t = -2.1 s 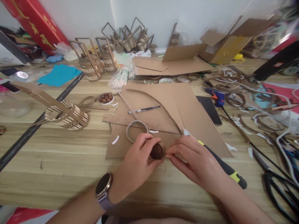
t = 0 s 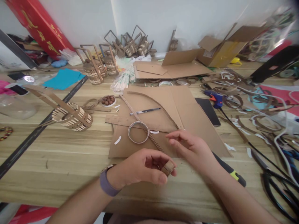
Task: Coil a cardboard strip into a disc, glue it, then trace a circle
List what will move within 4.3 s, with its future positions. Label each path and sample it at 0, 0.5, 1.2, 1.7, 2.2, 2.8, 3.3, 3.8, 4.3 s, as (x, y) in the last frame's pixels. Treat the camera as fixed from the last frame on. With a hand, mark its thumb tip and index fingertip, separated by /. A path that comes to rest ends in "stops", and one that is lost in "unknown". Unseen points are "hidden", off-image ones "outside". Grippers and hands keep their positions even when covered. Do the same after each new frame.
coiled cardboard disc: (167, 168) (151, 140) (143, 132) (151, 140) (156, 148) (157, 149) (156, 152) (155, 153) (154, 156)
long corrugated cardboard strip: (137, 118) (137, 118) (141, 113) (163, 120) hidden (230, 137) (217, 133) (215, 132) (205, 135)
left hand: (174, 185)/(176, 172) (157, 144)/(156, 139) (147, 133)/(145, 130) (158, 144)/(155, 132) (161, 152)/(165, 142) (160, 151)/(168, 145) (161, 153)/(169, 149) (164, 155)/(170, 151) (160, 158)/(162, 148)
right hand: (169, 140)/(166, 139) (172, 133)/(171, 131) (165, 147)/(155, 140) unknown

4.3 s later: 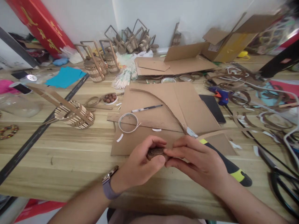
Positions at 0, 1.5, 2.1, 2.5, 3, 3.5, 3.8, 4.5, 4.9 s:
coiled cardboard disc: (157, 154) (157, 156) (157, 151) (156, 159) (156, 148) (157, 151) (154, 147) (156, 146) (156, 153)
long corrugated cardboard strip: (213, 133) (184, 122) (179, 120) (171, 120) (180, 119) (176, 122) (182, 121) (186, 123) (180, 124)
left hand: (163, 156)/(165, 146) (167, 174)/(169, 140) (171, 164)/(163, 135) (169, 183)/(169, 140) (171, 162)/(161, 133) (171, 171)/(164, 133) (170, 158)/(160, 132) (171, 159)/(160, 131) (168, 171)/(164, 136)
right hand: (169, 156)/(163, 156) (176, 157)/(166, 155) (174, 156)/(163, 152) (174, 156)/(167, 157) (172, 155)/(164, 153) (174, 153)/(165, 151) (173, 153)/(163, 153) (175, 153)/(166, 154) (172, 156)/(168, 155)

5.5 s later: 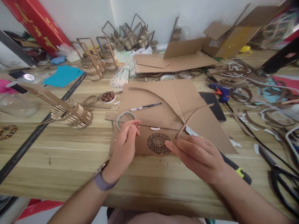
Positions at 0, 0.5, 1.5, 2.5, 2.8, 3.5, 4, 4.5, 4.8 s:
coiled cardboard disc: (159, 144) (155, 143) (153, 143) (149, 142) (158, 155) (160, 159) (160, 157) (159, 157) (158, 149)
long corrugated cardboard strip: (191, 116) (198, 111) (198, 93) (217, 101) (226, 120) (227, 145) (228, 136) (227, 144) (224, 149)
thin white tape roll: (126, 120) (126, 120) (126, 120) (126, 123) (153, 128) (155, 131) (154, 130) (151, 126) (146, 123)
small white tape piece: hidden hidden hidden hidden hidden hidden hidden (194, 114) (180, 123)
left hand: (134, 125)/(138, 135) (162, 152)/(155, 131) (159, 150)/(157, 133) (156, 149)/(153, 131) (165, 168)/(163, 150) (167, 173)/(164, 153) (166, 171)/(163, 152) (167, 170)/(164, 149) (162, 161)/(161, 141)
right hand: (171, 145)/(169, 150) (171, 152)/(160, 149) (160, 144)/(164, 145) (135, 128)/(131, 123) (162, 130)/(162, 132) (172, 128)/(167, 123) (172, 131)/(170, 130) (189, 116)/(190, 117) (182, 124)/(181, 123)

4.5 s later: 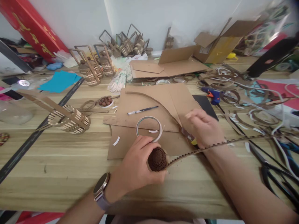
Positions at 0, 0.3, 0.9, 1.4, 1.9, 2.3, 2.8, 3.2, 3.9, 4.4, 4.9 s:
coiled cardboard disc: (157, 159) (156, 151) (155, 147) (156, 149) (155, 149) (154, 147) (158, 152) (157, 151) (154, 148) stops
long corrugated cardboard strip: (220, 144) (217, 149) (220, 153) (215, 134) (212, 129) (215, 138) (217, 174) (202, 185) (199, 180) (197, 181) (192, 184)
small white tape piece: (188, 116) (175, 125) (164, 143) (164, 143) (162, 140) (159, 139) (161, 143) (162, 147) (159, 143) (158, 144) hidden
left hand: (165, 171)/(162, 151) (161, 163)/(159, 143) (160, 156)/(158, 135) (162, 157)/(161, 141) (161, 157)/(160, 143) (157, 156)/(155, 139) (160, 155)/(165, 142) (161, 155)/(164, 141) (154, 154)/(158, 138) stops
right hand: (184, 118)/(185, 119) (177, 126)/(177, 125) (167, 144)/(164, 141) (164, 142)/(164, 140) (162, 140)/(163, 139) (160, 141)/(159, 138) (162, 144)/(153, 129) (162, 154)/(152, 130) (163, 146)/(163, 150) stops

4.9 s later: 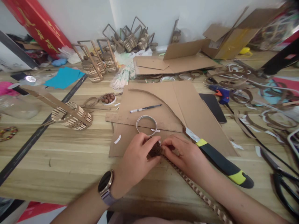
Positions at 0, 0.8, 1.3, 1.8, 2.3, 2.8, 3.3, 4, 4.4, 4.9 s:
coiled cardboard disc: (156, 149) (156, 150) (156, 149) (155, 147) (152, 144) (159, 149) (162, 153) (163, 149) (162, 141) (157, 147)
long corrugated cardboard strip: (195, 187) (196, 191) (202, 187) (206, 186) (224, 161) (225, 151) (226, 150) (169, 105) (172, 105) (173, 113)
left hand: (154, 153)/(161, 138) (156, 153)/(160, 137) (154, 155)/(157, 138) (158, 155)/(156, 138) (158, 152)/(154, 138) (161, 159)/(162, 137) (162, 159)/(166, 142) (161, 153)/(166, 139) (160, 150)/(161, 126) (159, 155)/(157, 126)
right hand: (166, 146)/(163, 149) (166, 146)/(166, 151) (231, 121)/(233, 122) unknown

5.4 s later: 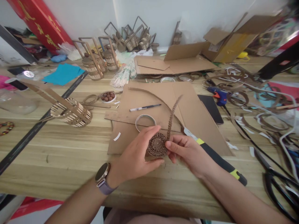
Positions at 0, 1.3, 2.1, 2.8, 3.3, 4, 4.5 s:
long corrugated cardboard strip: (172, 114) (173, 125) (170, 125) (169, 127) (168, 133) (170, 133) (168, 137)
left hand: (160, 157)/(161, 128) (161, 153)/(160, 129) (159, 152)/(161, 130) (158, 162)/(163, 134) (157, 161)/(162, 133) (161, 153)/(159, 129) (156, 160)/(161, 133)

